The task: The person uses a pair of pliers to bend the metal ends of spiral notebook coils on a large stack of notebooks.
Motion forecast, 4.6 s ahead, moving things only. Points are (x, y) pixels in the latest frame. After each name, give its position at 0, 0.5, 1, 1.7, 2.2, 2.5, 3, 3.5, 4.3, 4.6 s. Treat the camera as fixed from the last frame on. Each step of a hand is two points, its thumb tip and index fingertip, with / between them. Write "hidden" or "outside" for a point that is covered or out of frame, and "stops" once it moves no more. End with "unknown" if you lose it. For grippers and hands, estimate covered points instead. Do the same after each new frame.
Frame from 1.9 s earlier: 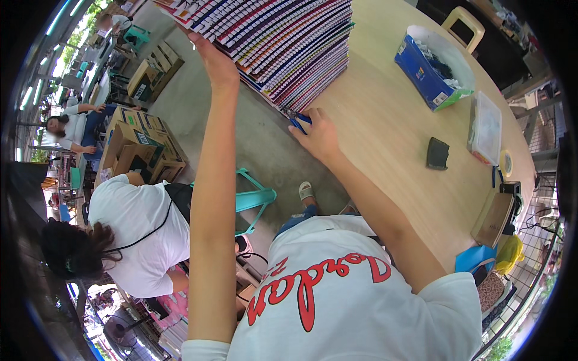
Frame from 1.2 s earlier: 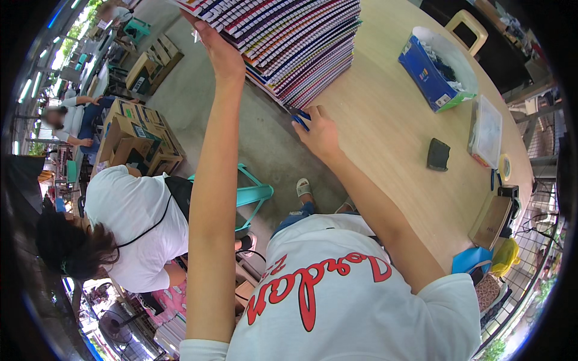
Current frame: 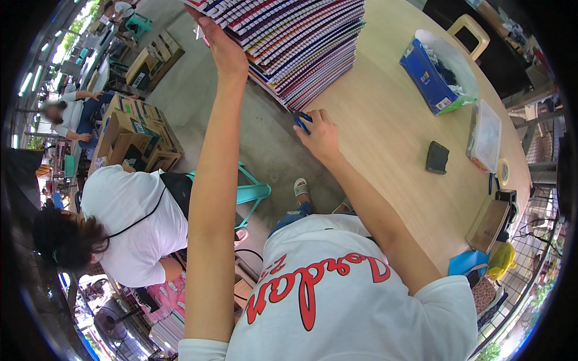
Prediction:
blue-handled pliers: (300, 120) (304, 123) (303, 121) (307, 123) (310, 133) (304, 126) (309, 134) (307, 125) (304, 123) (303, 122)
right hand: (297, 127)/(310, 113) (299, 130)/(312, 119) (297, 127)/(302, 130) (303, 130)/(316, 122) (301, 128)/(307, 130) (300, 134)/(314, 125) (301, 123)/(306, 130) (304, 133)/(317, 122) (304, 131)/(312, 120) (303, 126)/(310, 119)

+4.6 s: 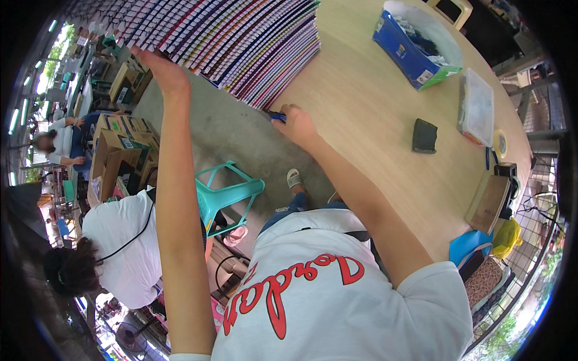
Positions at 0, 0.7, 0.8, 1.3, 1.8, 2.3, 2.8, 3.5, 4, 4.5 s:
blue-handled pliers: (276, 116) (278, 117) (281, 113) (282, 116) (280, 116) (281, 115) (281, 114) (276, 113) (322, 124) (371, 143)
left hand: (134, 49)/(133, 29) (134, 45)/(143, 23) (134, 44)/(145, 21) (131, 48)/(143, 28) (131, 49)/(139, 28) (131, 50)/(135, 31) (130, 51)/(142, 26) (130, 49)/(139, 29) (129, 55)/(138, 37) (144, 64)/(163, 55)
right hand: (277, 120)/(283, 113) (279, 125)/(289, 112) (279, 120)/(289, 111) (285, 126)/(289, 111) (283, 124)/(284, 112) (284, 123)/(286, 110) (283, 122)/(291, 112) (280, 116)/(285, 109) (323, 132)/(333, 119) (327, 124)/(347, 108)

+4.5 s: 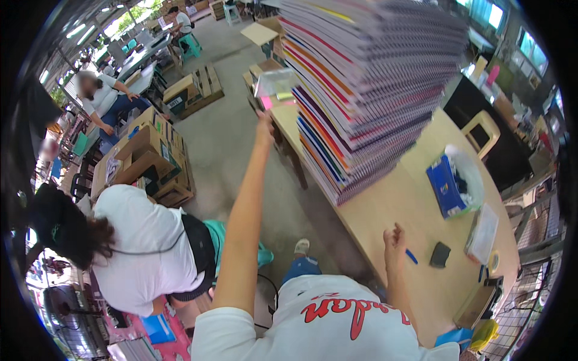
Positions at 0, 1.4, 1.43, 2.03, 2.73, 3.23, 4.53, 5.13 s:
stack of spiral notebooks: (366, 95) (416, 105) (415, 104) (430, 123) (425, 126) (402, 96) (385, 104) (375, 143)
left hand: (260, 110)/(270, 110) (339, 187)/(346, 180) (339, 189)/(344, 183) (337, 131)/(335, 145) (339, 141)/(344, 155) (346, 168)/(360, 176) (337, 171)/(338, 171) (333, 204)/(328, 187)
right hand: (382, 234)/(396, 224) (431, 156)/(422, 157) (432, 158)/(422, 158) (393, 206)/(384, 209) (396, 150)/(388, 155) (399, 127)/(389, 132) (425, 179)/(411, 170) (398, 258)/(412, 251)

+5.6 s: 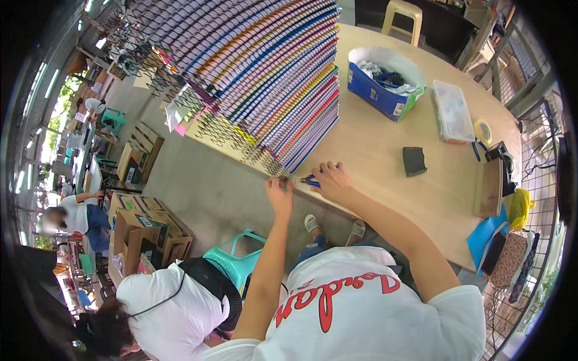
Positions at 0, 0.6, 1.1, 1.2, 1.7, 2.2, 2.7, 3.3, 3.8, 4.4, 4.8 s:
blue-handled pliers: (311, 181) (301, 175) (299, 175) (298, 176) (302, 171) (298, 173) (301, 172) (298, 171) stops
left hand: (293, 183)/(283, 181) (290, 181)/(282, 178) (288, 180)/(282, 177) (288, 181)/(282, 178) (288, 180)/(284, 178) (286, 178)/(284, 175) (286, 178)/(283, 174) (285, 178)/(282, 174) (283, 176)/(281, 173) stops
right hand: (314, 189)/(318, 173) (304, 183)/(307, 168) (303, 183)/(309, 173) (303, 182)/(309, 174) (306, 177)/(310, 165) (306, 178)/(308, 171) (307, 176)/(309, 166) (310, 174)/(309, 170) (305, 174)/(306, 169) (302, 171)/(305, 161) (306, 172)/(305, 168)

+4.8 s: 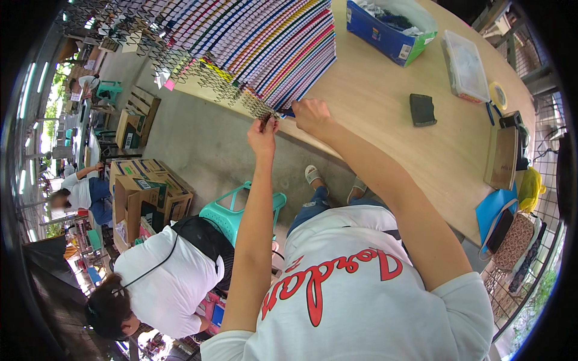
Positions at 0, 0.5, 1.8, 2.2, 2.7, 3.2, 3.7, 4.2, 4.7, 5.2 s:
right hand: (300, 115)/(299, 111) (303, 114)/(300, 103) (299, 115)/(298, 104) (297, 114)/(297, 106) (300, 111)/(298, 100) (296, 114)/(299, 100) (296, 121)/(298, 107) (292, 113)/(291, 102) (293, 113)/(292, 104) (298, 112)/(298, 100)

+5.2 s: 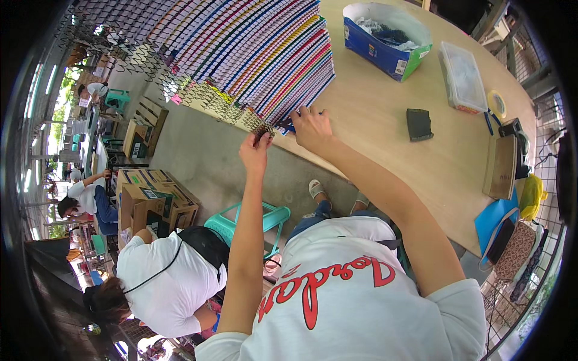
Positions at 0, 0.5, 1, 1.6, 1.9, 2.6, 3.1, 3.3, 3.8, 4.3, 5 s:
left hand: (266, 134)/(265, 132) (266, 131)/(264, 130) (266, 131)/(264, 129) (265, 131)/(263, 129) (265, 131)/(264, 128) (263, 130)/(262, 127) (262, 132)/(260, 128) (261, 132)/(260, 128) (260, 131)/(259, 128) (259, 129)/(257, 124) (257, 127)/(256, 123)

